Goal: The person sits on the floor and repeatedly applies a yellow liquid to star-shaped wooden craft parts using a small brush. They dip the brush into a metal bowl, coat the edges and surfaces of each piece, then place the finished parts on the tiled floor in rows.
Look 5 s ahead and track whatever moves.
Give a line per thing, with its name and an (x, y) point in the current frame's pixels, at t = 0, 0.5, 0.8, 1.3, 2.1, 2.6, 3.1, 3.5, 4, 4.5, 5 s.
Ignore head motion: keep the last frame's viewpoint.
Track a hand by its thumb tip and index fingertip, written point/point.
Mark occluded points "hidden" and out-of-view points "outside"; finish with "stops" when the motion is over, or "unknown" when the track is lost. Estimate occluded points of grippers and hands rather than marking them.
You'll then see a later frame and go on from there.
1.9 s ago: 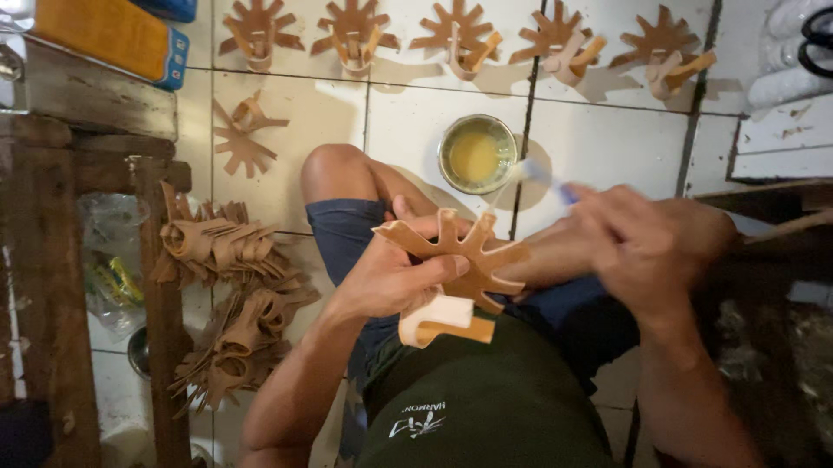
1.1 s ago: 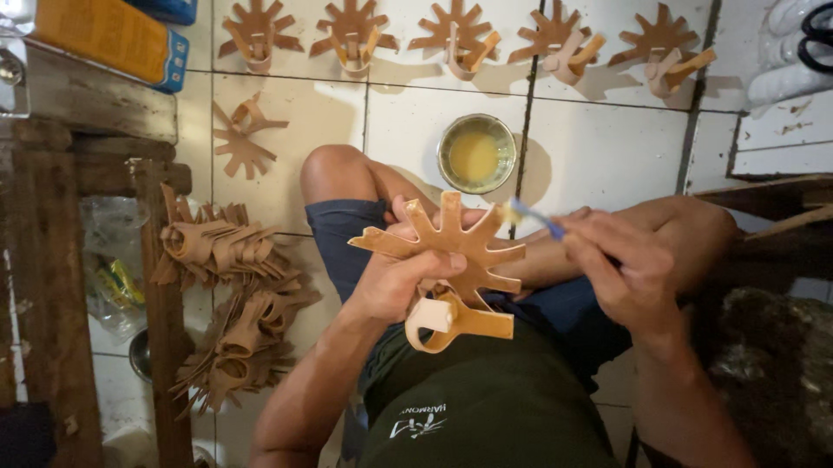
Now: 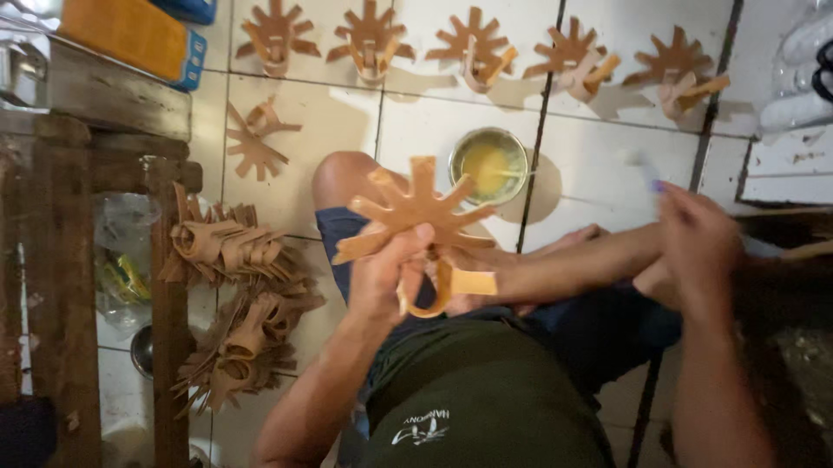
blue toothbrush: (653, 179) (553, 217) (556, 223) (562, 231) (573, 223) (577, 173) (562, 237) (543, 242) (569, 195) (520, 234) (548, 226)
tan star-shaped piece with loop strap: (423, 231) (452, 239) (456, 242) (451, 235) (450, 238) (447, 239) (425, 215) (428, 214) (426, 212) (392, 222) (389, 221)
left hand: (427, 231)/(433, 226) (455, 233)/(469, 195) (455, 236)/(469, 196) (445, 226)/(474, 215) (465, 245)/(491, 263) (463, 245)/(490, 258) (425, 198)/(474, 229) (423, 205)/(476, 240) (439, 227)/(468, 222) (460, 234)/(449, 225) (454, 231)/(442, 218)
right hand: (657, 201)/(655, 189) (580, 241)/(575, 220) (584, 239)/(577, 219) (590, 258)/(583, 243) (598, 249)/(592, 228) (596, 210)/(593, 191) (585, 256)/(580, 241) (570, 258)/(564, 246) (586, 226)/(582, 209) (551, 256)/(547, 245) (572, 253)/(560, 244)

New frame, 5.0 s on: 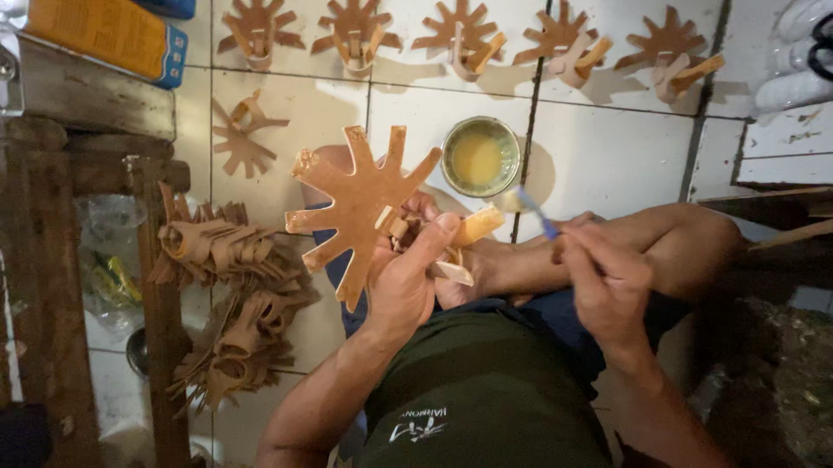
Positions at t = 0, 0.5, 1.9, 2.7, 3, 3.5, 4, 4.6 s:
blue toothbrush: (539, 216) (565, 232) (720, 32) (623, 157) (625, 145) (621, 148) (613, 146) (472, 199)
tan star-shaped piece with loop strap: (379, 216) (410, 193) (683, 47) (667, 53) stops
tan star-shaped piece with loop strap: hidden hidden hidden hidden hidden (242, 348) (230, 353) (410, 249)
left hand: (442, 224)/(430, 211) (441, 199)/(450, 186) (485, 245)/(478, 244) (449, 228)/(444, 219) (235, 209)/(224, 202) (187, 261)/(176, 251) (220, 337)/(213, 331) (384, 236)/(368, 212)
right hand: (563, 243)/(551, 234) (543, 244)/(549, 230) (701, 26)/(714, 38) (600, 158)/(595, 167) (597, 157)/(592, 160) (594, 161)/(590, 167) (585, 161)/(581, 168) (436, 226)/(430, 215)

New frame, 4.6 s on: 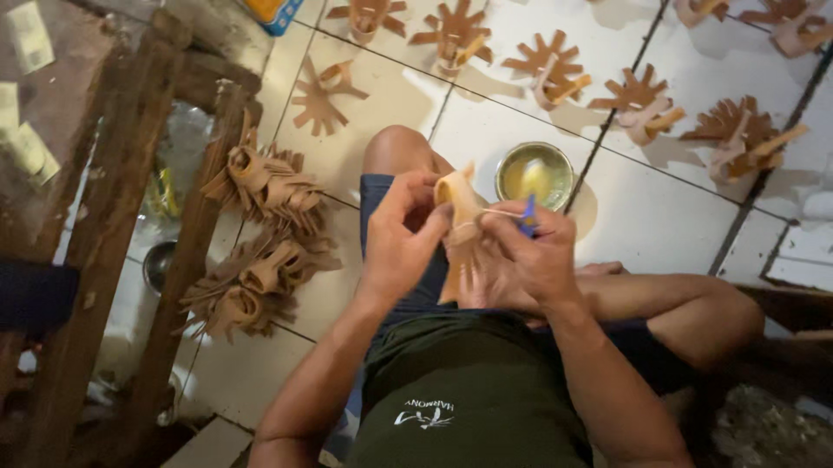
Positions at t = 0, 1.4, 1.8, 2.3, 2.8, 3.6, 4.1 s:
blue toothbrush: (531, 205) (565, 219) (559, 219) (585, 222) (647, 224) (641, 264) (615, 273)
tan star-shaped piece with loop strap: (465, 231) (524, 226) (523, 242) (528, 246) (563, 226) (545, 261) (526, 267)
left hand: (447, 211)/(440, 185) (516, 215)/(522, 226) (526, 256)/(525, 242) (522, 263)/(530, 250) (505, 236)/(503, 196) (518, 245)/(515, 217) (498, 260)/(499, 228)
right hand: (490, 221)/(487, 210) (527, 231)/(544, 214) (537, 236)/(559, 219) (588, 222)/(563, 234) (597, 245)/(604, 252) (585, 271)/(593, 261) (566, 281)/(570, 267)

